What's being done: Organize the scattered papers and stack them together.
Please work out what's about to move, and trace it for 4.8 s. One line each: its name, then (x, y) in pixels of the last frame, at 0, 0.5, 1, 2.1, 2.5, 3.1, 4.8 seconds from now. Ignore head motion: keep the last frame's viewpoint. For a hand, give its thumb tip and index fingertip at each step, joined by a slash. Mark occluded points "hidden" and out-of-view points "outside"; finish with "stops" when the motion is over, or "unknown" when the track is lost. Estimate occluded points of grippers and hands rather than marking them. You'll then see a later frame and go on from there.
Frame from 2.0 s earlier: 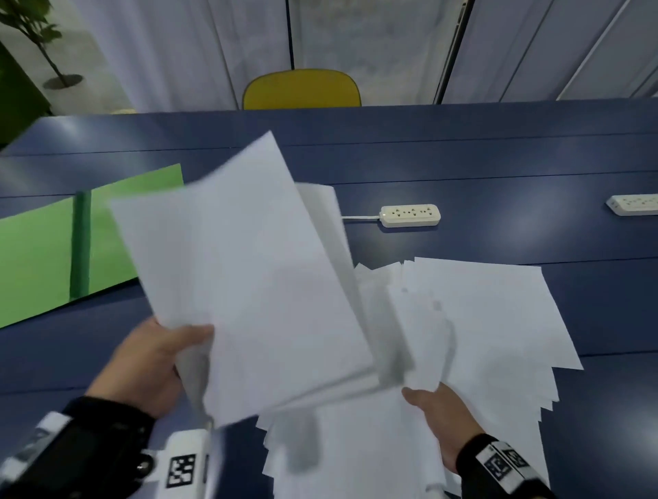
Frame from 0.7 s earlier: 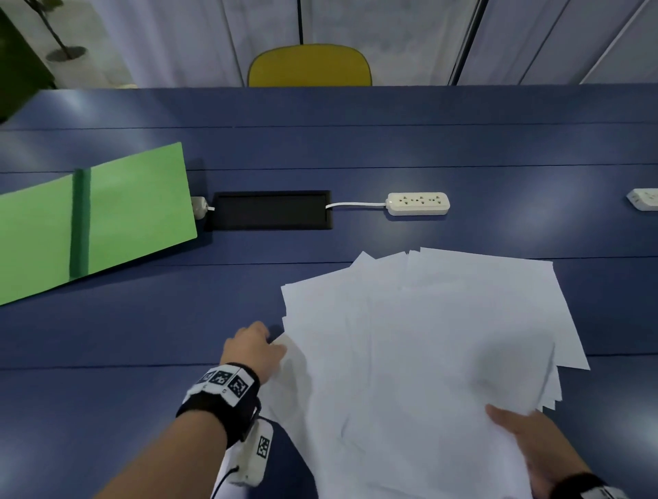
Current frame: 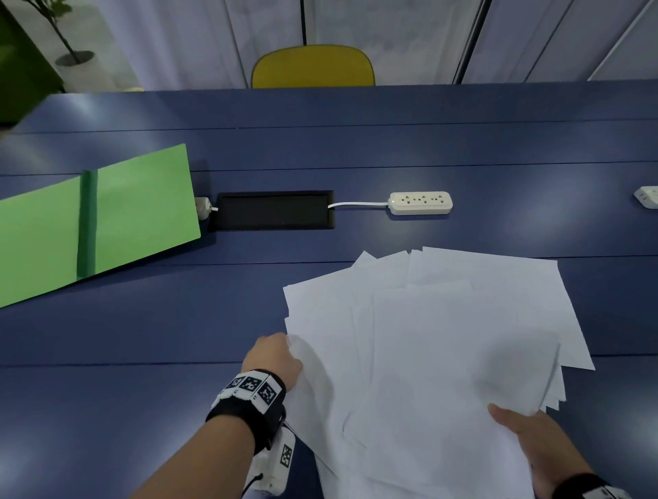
stack of white papers: (452, 389) (445, 386) (445, 390) (378, 398) (366, 398) (454, 388) (389, 377)
few white paper sheets: (319, 386) (318, 366) (319, 369) (238, 282) (325, 400) hidden hidden
few white paper sheets: hidden hidden hidden hidden hidden (320, 352) (175, 320)
left hand: (290, 360)/(285, 356) (303, 331)/(301, 316) (296, 303)/(293, 323) (187, 303)/(191, 305) (276, 357)/(277, 347) (306, 290)/(297, 276) (141, 386)/(123, 395)
right hand: (485, 407)/(484, 395) (490, 405)/(492, 396) (486, 408)/(487, 399) (416, 390)/(411, 379) (408, 373)/(407, 373) (500, 422)/(495, 411) (428, 397)/(430, 395)

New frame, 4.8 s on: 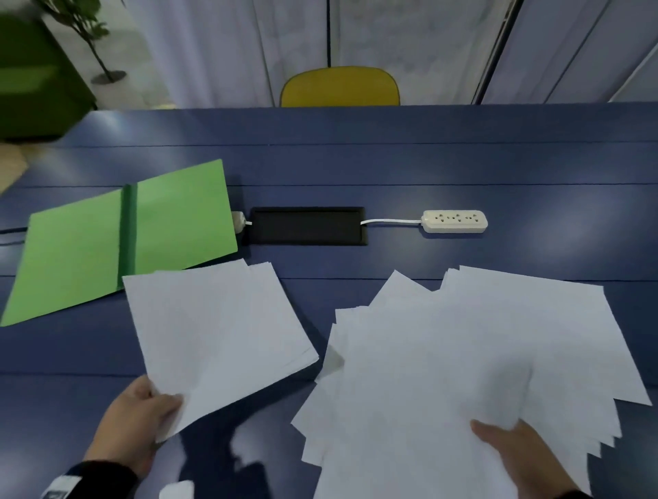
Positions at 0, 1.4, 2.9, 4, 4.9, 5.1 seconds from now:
stack of white papers: (432, 401) (515, 420) (398, 422) (383, 414) (376, 408) (365, 397)
few white paper sheets: hidden (383, 381) (297, 318) (340, 404) hidden hidden
left hand: (184, 402)/(164, 410) (333, 356)/(321, 355) (229, 344)/(211, 357) (278, 362)/(284, 363) (309, 398)/(308, 357) (316, 393)/(308, 356)
right hand: (475, 425)/(478, 423) (557, 453)/(555, 444) (436, 417)/(429, 409) (441, 407)/(441, 402) (411, 396)/(407, 389) (407, 410)/(400, 393)

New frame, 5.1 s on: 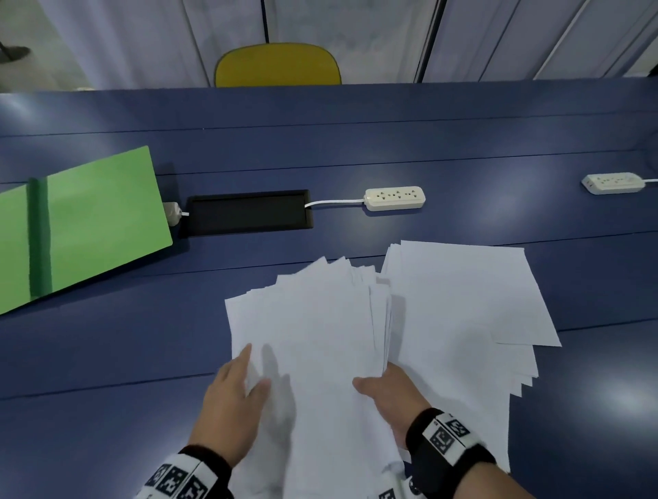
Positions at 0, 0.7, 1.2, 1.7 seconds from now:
stack of white papers: (314, 376) (487, 396) (493, 395) (484, 374)
few white paper sheets: hidden (371, 354) (372, 351) (218, 287)
left hand: (263, 379)/(255, 344) (337, 333)/(322, 346) (332, 338)/(333, 343) (130, 304)/(130, 317)
right hand: (354, 382)/(348, 367) (529, 423)/(524, 415) (530, 422)/(525, 416) (512, 398)/(516, 394)

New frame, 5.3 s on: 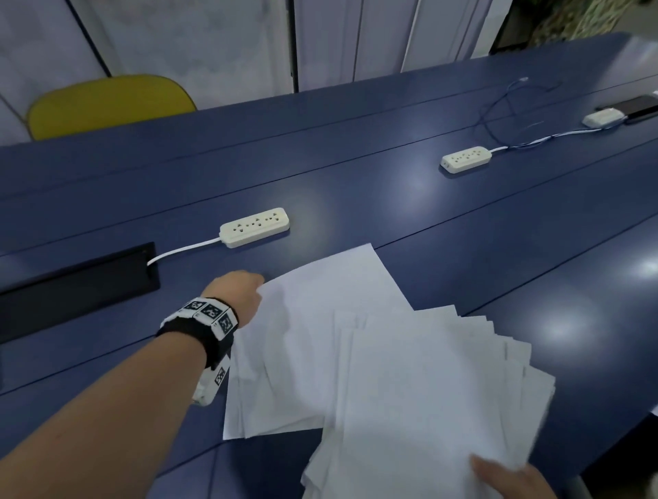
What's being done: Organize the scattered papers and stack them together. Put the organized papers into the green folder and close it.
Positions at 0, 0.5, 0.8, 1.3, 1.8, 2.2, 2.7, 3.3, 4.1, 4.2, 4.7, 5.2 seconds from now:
stack of white papers: hidden hidden hidden (343, 435) (413, 439) (421, 429) (425, 428) (422, 432) (306, 455) (240, 473) outside outside
few white paper sheets: (339, 288) (339, 288) (339, 288) (310, 319) (278, 351) (281, 357) (281, 372) (282, 392) outside outside hidden hidden

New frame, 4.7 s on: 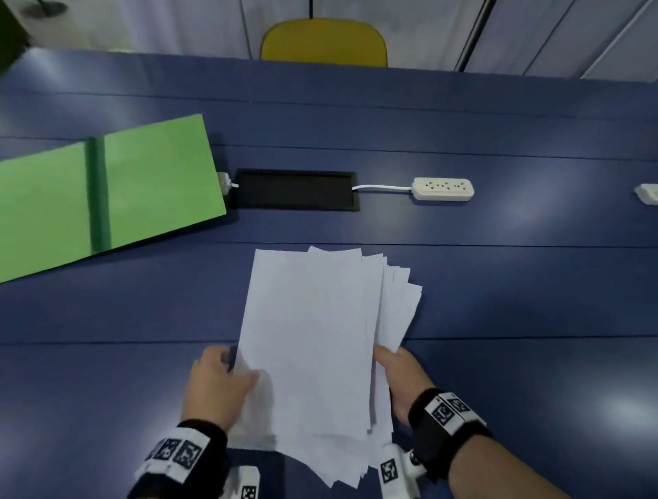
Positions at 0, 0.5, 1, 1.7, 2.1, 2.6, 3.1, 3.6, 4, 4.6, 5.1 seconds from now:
stack of white papers: (319, 355) (324, 353) (309, 351) (293, 358) (291, 372) (306, 392) (301, 378) (308, 378) (296, 266) (304, 312) (297, 259)
left hand: (261, 372)/(240, 363) (285, 331)/(277, 299) (263, 401)/(262, 402) (241, 387)/(240, 370) (229, 394)/(229, 376) (228, 404)/(231, 387) (233, 387)/(239, 364) (244, 394)/(244, 371) (213, 309)/(213, 286) (214, 331)/(207, 325) (216, 301)/(216, 271)
right hand: (362, 345)/(355, 341) (357, 341)/(355, 336) (338, 379)/(324, 379) (392, 337)/(381, 334) (381, 332)/(376, 330) (380, 356)/(381, 349) (396, 344)/(393, 342) (388, 358)/(379, 350) (399, 283)/(398, 289) (393, 293)/(398, 250) (400, 260)/(390, 254)

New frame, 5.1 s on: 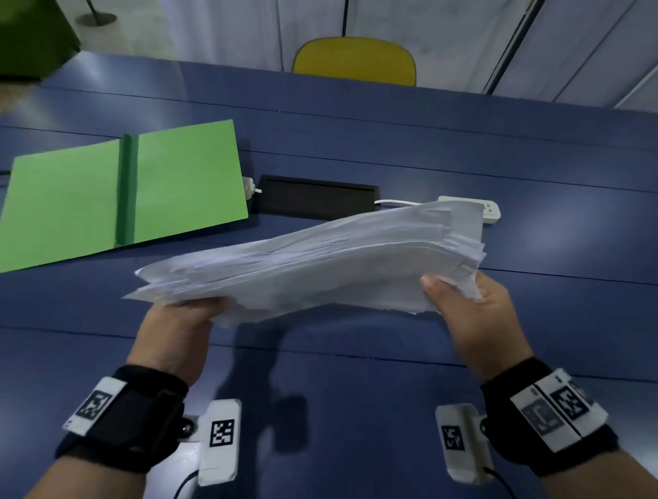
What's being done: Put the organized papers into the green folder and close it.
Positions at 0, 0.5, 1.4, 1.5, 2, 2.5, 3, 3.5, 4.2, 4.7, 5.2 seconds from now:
stack of white papers: (319, 268) (327, 291) (316, 278) (316, 292) (319, 267) (321, 274) (322, 267) (329, 254) (336, 260) (336, 266) (333, 270)
left hand: (232, 304)/(235, 273) (238, 307)/(245, 282) (237, 292)/(237, 271) (237, 291)/(240, 271) (223, 267)/(237, 255) (233, 291)/(236, 267) (231, 293)/(238, 266) (234, 270)/(234, 243) (241, 271)/(243, 254) (243, 284)/(244, 262) (239, 285)/(243, 263)
right hand: (426, 278)/(416, 271) (423, 295)/(415, 271) (419, 286)/(404, 254) (418, 286)/(400, 256) (430, 270)/(417, 265) (409, 280)/(401, 264) (412, 273)/(403, 254) (432, 266)/(423, 249) (438, 271)/(425, 254) (433, 279)/(424, 269) (420, 280)/(412, 270)

